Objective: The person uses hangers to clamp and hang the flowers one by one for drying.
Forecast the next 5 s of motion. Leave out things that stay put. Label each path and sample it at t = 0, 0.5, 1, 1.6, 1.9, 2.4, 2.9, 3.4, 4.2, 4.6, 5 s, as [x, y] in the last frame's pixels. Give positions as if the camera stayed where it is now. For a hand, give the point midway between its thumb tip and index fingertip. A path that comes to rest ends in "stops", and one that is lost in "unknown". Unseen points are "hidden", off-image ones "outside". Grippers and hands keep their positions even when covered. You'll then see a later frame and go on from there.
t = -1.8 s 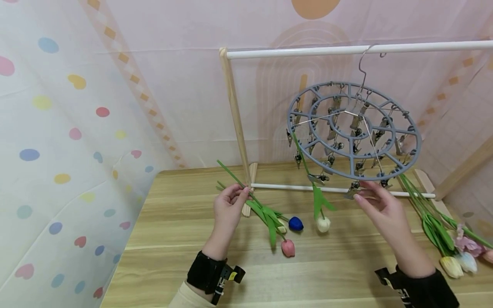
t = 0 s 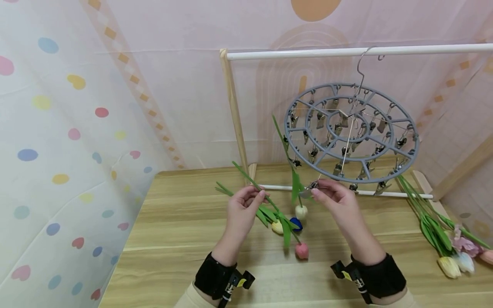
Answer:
pink tulip: [275, 207] [283, 201] [286, 198] [287, 195] [291, 194] [294, 192] [296, 193] [296, 193] [297, 196] [302, 197] [305, 193]
left hand: [253, 190] [262, 185] [262, 180] [262, 178] [264, 177] [265, 174] [267, 175] [268, 177] [271, 180] [273, 186] [269, 190]
right hand: [302, 186] [294, 182] [291, 179] [293, 178] [292, 178] [293, 178] [293, 178] [293, 179] [292, 181] [296, 185] [299, 188]

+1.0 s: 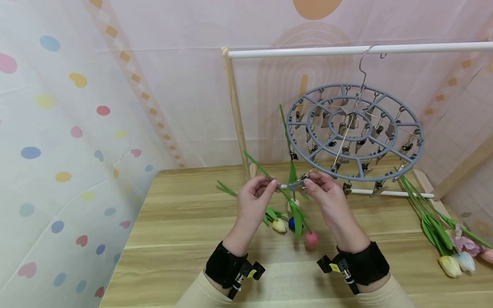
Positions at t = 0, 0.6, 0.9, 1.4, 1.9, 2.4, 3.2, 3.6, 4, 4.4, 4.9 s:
pink tulip: [287, 197] [288, 193] [291, 193] [295, 190] [297, 192] [297, 191] [297, 194] [301, 195] [305, 191] [310, 185] [310, 185]
left hand: [265, 180] [265, 178] [267, 178] [268, 174] [271, 175] [271, 177] [274, 181] [275, 186] [271, 190] [260, 193] [244, 194]
right hand: [294, 178] [296, 177] [296, 178] [296, 178] [296, 178] [296, 178] [295, 180] [298, 184] [302, 187] [312, 195] [328, 216]

